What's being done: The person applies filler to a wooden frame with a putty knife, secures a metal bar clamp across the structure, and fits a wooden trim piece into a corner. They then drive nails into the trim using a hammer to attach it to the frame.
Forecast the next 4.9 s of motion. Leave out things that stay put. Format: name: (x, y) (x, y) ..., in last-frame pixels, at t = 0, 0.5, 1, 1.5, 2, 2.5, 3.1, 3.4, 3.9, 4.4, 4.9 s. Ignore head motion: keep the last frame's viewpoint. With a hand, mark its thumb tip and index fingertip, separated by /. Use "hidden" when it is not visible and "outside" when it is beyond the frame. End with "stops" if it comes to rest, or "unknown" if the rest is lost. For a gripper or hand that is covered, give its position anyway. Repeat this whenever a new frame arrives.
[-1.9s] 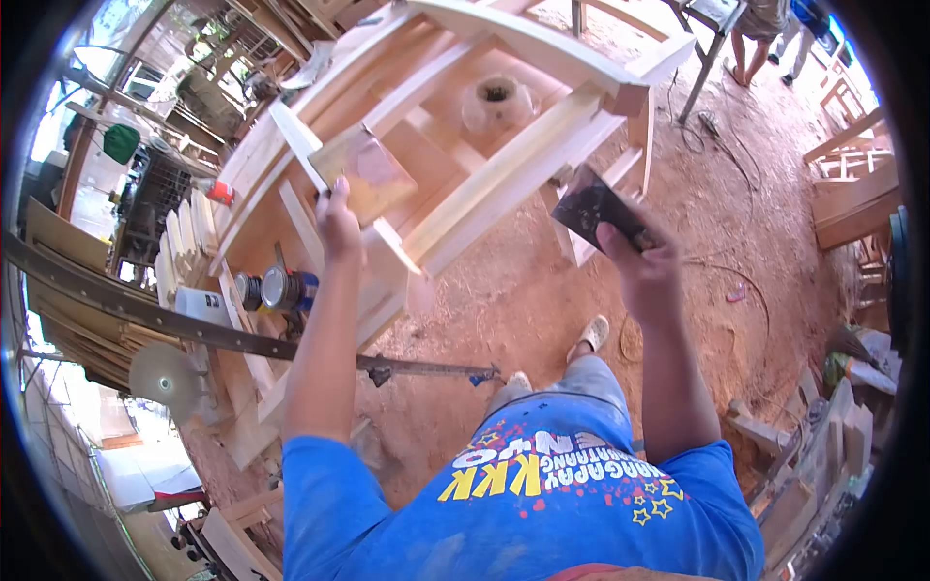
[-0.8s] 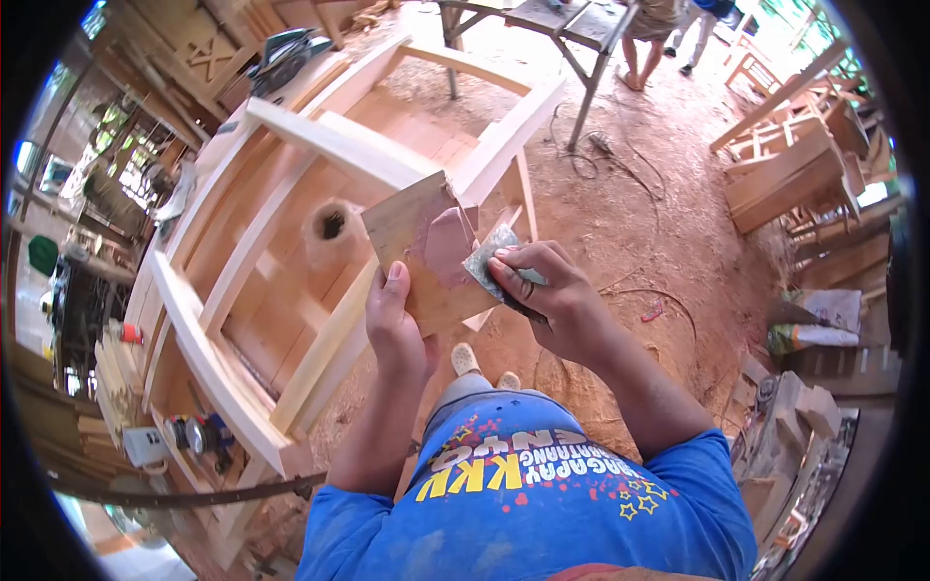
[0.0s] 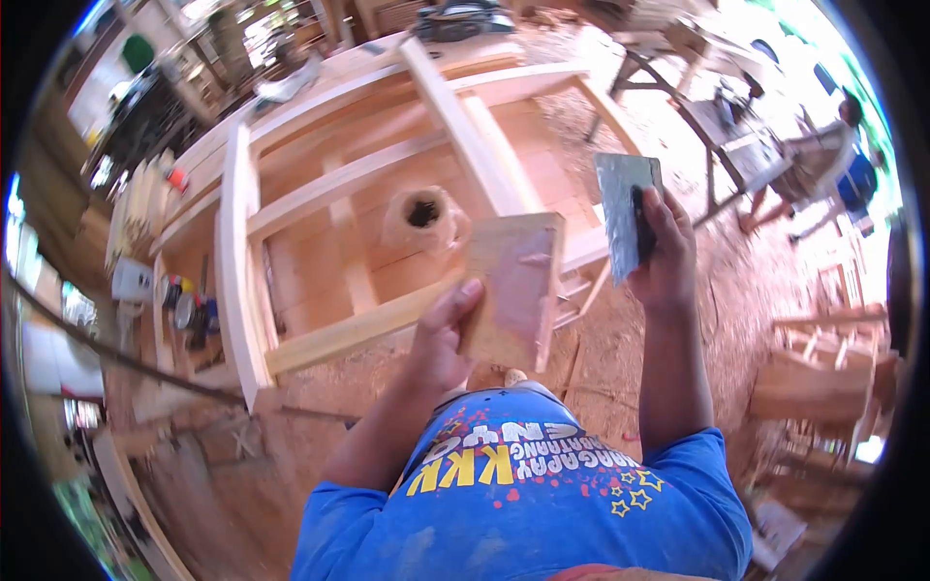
small wooden board with pink filler: (511, 290) (390, 363) (240, 468) (212, 482) (173, 467) (156, 408) (154, 400) stops
flat metal putty knife: (625, 212) (514, 316) (296, 398) (235, 476) (195, 456) (152, 447) (145, 439) (147, 428) (156, 413) (164, 400) (163, 402)
left hand: (471, 283)/(499, 271) (332, 402)/(363, 360) (226, 492)/(234, 474) (211, 497)/(215, 488) (172, 480)/(176, 474) (150, 415)/(159, 413) (163, 418)/(166, 416) (160, 453)/(165, 443) (153, 418)/(158, 420) (166, 408)/(169, 412) (187, 426)/(190, 421)
right hand: (653, 195)/(634, 183) (501, 309)/(504, 296) (291, 402)/(287, 375) (231, 471)/(219, 457) (196, 449)/(189, 440) (145, 439)/(143, 432) (137, 431)/(139, 425) (150, 434)/(148, 423) (175, 443)/(175, 432) (175, 445)/(178, 440) (208, 455)/(220, 458)

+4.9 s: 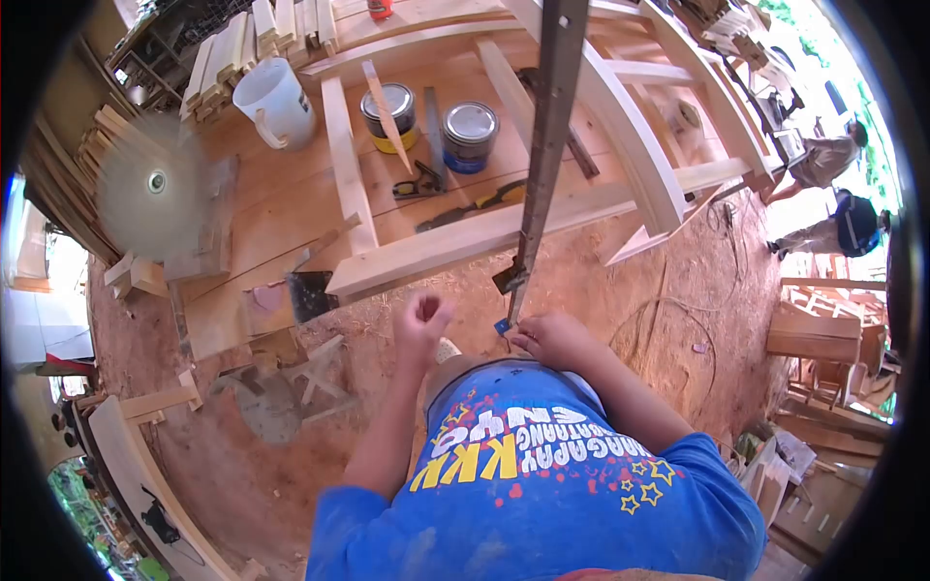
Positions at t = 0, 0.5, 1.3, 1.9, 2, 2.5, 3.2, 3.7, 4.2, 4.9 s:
long metal bar clamp: (541, 182) (567, 207) (705, 289) (709, 315) (717, 325) (746, 290) (703, 179) (671, 166) (640, 163) (608, 170)
left hand: (449, 305)/(441, 301) (561, 178)/(555, 187) (814, 271)/(782, 266) (871, 306)/(836, 298) (869, 328)/(834, 313) (752, 369)/(728, 337) (534, 248)/(587, 234) (492, 209)/(547, 201) (461, 197)/(516, 194) (449, 197)/(497, 196)
right hand: (516, 340)/(527, 341) (649, 327)/(648, 330) (647, 315)/(649, 278) (637, 320)/(638, 310) (658, 321)/(659, 314) (748, 274)/(754, 267) (749, 163)/(750, 160) (731, 154)/(729, 145) (718, 150)/(716, 145) (699, 152)/(701, 149)

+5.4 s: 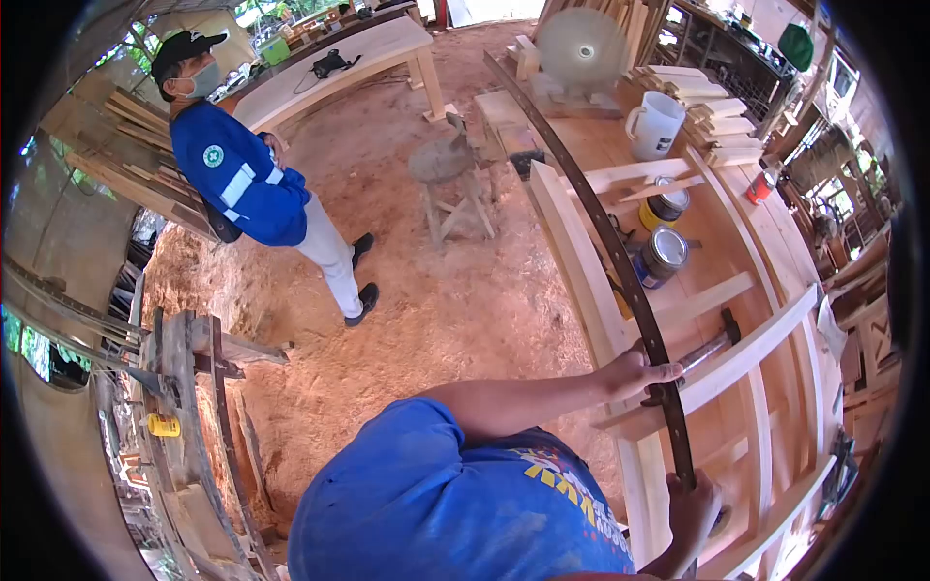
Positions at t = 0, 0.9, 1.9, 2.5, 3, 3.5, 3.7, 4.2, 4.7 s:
long metal bar clamp: (647, 327) (658, 348) (676, 391) (687, 405) (703, 493) (707, 564) (708, 529) (705, 516) (704, 519)
left hand: (681, 368)/(667, 347) (682, 374)/(669, 364) (686, 369)/(675, 385) (690, 368)/(683, 378) (689, 523)/(720, 507) (696, 550)/(697, 523) outside/(698, 559) outside outside/(696, 580)
right hand: (673, 479)/(686, 486) (685, 480)/(693, 483) (692, 534)/(703, 540) stops

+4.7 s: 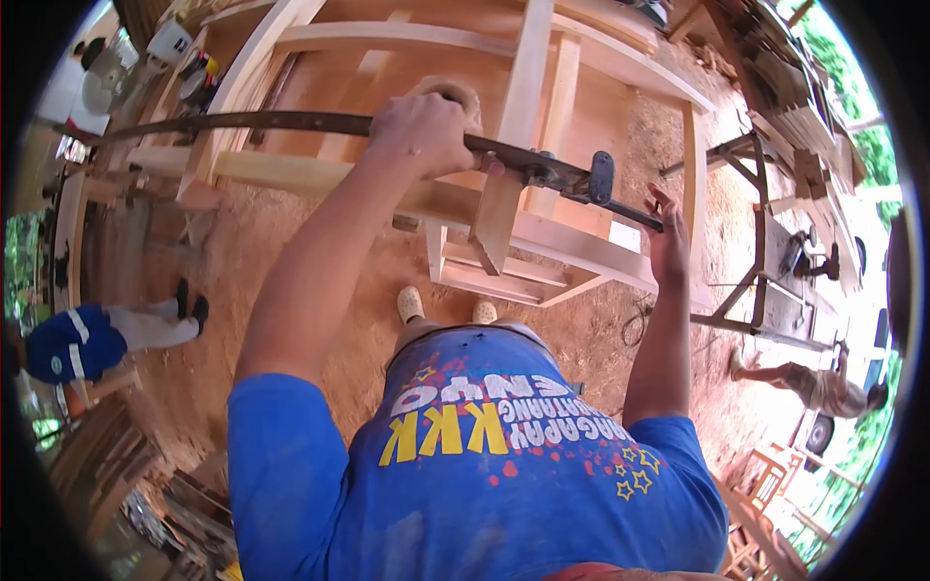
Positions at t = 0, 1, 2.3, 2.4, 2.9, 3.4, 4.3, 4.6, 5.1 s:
long metal bar clamp: (276, 121) (272, 118) (268, 117) (258, 118) (234, 119) (252, 120) (268, 117) (263, 119) (249, 119)
left hand: (484, 168)/(444, 145) (491, 178)/(443, 143) (476, 165)/(445, 140) (474, 165)/(447, 126) (601, 229)/(600, 152) (616, 201)/(606, 169) (607, 199)/(606, 171) (605, 203)/(606, 171) (606, 206)/(604, 172)
right hand: (679, 204)/(653, 190) (655, 233)/(658, 219) (650, 208)/(660, 237) (651, 208)/(665, 240) (654, 226)/(659, 217) (690, 223)/(692, 238) (657, 148)/(653, 152) (653, 198)/(658, 180) (670, 204)/(669, 176)

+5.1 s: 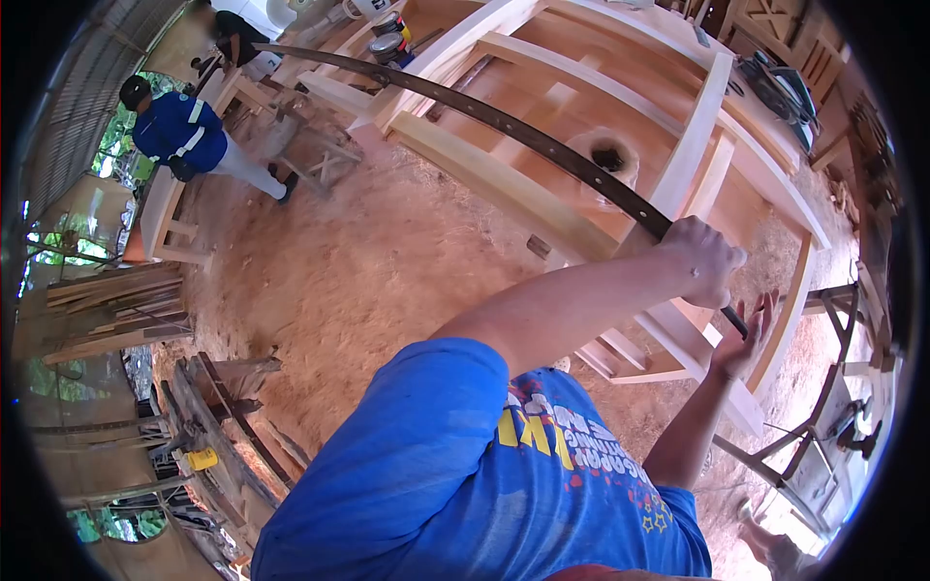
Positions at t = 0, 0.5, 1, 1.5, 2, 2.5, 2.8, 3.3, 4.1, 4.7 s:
long metal bar clamp: (448, 96) (445, 96) (431, 91) (442, 92) (469, 97) (474, 102) (494, 108) (486, 111) (451, 97) (448, 97)
left hand: (715, 296)/(723, 267) (718, 298)/(724, 265) (711, 299)/(718, 272) (717, 302)/(716, 273) (719, 296)/(715, 274) (716, 294)/(712, 272) (715, 287)/(716, 269) (721, 290)/(721, 265) (617, 164)/(604, 166) (616, 163)/(601, 166)
right hand: (764, 318)/(771, 294) (765, 309)/(774, 290) (760, 304)/(782, 290) (734, 326)/(757, 307) (746, 312)/(753, 315) (730, 319)/(756, 309) (736, 312)/(745, 318) (743, 314)/(734, 321) (744, 337)/(750, 325) (746, 342)/(750, 334)

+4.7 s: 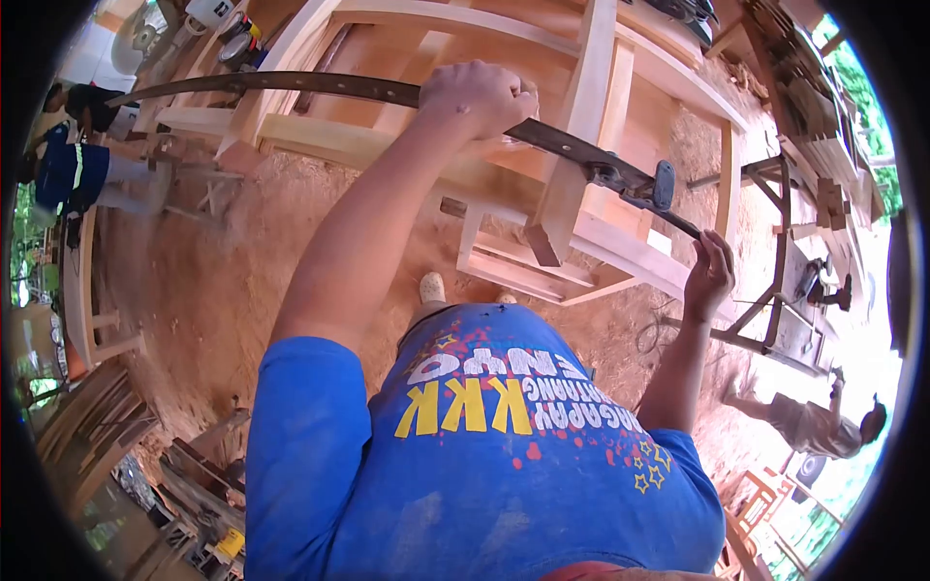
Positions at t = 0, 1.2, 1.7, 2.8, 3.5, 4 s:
long metal bar clamp: (312, 81) (251, 87) (324, 40) (344, 48) (349, 48) (299, 72)
left hand: (524, 100)/(505, 106) (505, 106)/(503, 110) (516, 117)/(525, 103) (567, 145)/(575, 137) (615, 177)/(619, 163) (482, 234)/(482, 225)
right hand: (700, 244)/(703, 235) (689, 252)/(708, 250) (690, 247)/(713, 231) (706, 260)/(719, 252) (717, 243)/(721, 238) (712, 253)/(725, 239)

